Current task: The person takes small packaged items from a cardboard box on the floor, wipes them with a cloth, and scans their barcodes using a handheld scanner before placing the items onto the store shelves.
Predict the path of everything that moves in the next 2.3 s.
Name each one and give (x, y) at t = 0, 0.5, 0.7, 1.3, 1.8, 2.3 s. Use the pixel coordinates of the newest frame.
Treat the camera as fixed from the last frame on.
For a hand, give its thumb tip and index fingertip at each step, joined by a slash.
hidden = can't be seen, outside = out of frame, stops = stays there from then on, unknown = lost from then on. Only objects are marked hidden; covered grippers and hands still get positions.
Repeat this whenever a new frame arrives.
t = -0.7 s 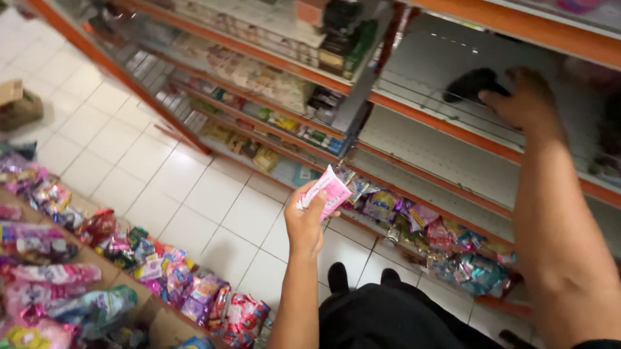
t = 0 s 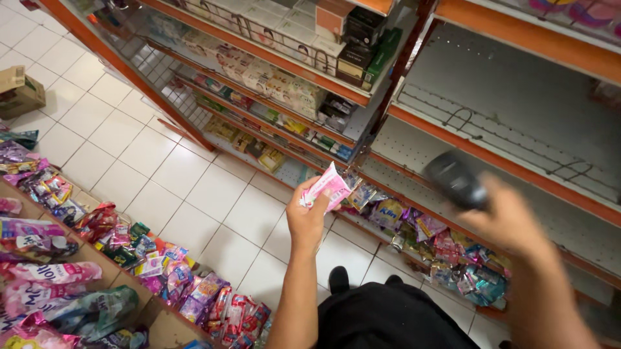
small pink and white packet: (328, 189) (326, 184) (326, 179) (322, 176) (341, 179) (447, 164)
black handheld barcode scanner: (462, 183) (386, 219) (460, 148) (433, 151) (499, 76) (523, 92)
left hand: (328, 193)/(322, 179) (326, 186)/(321, 175) (324, 187)/(318, 171) (320, 183)/(311, 167) (319, 177)/(345, 182) (418, 150)/(444, 167)
right hand: (455, 215)/(462, 189) (383, 244)/(382, 217) (439, 177)/(451, 160) (433, 179)/(441, 163) (495, 98)/(521, 71) (478, 170)/(478, 141)

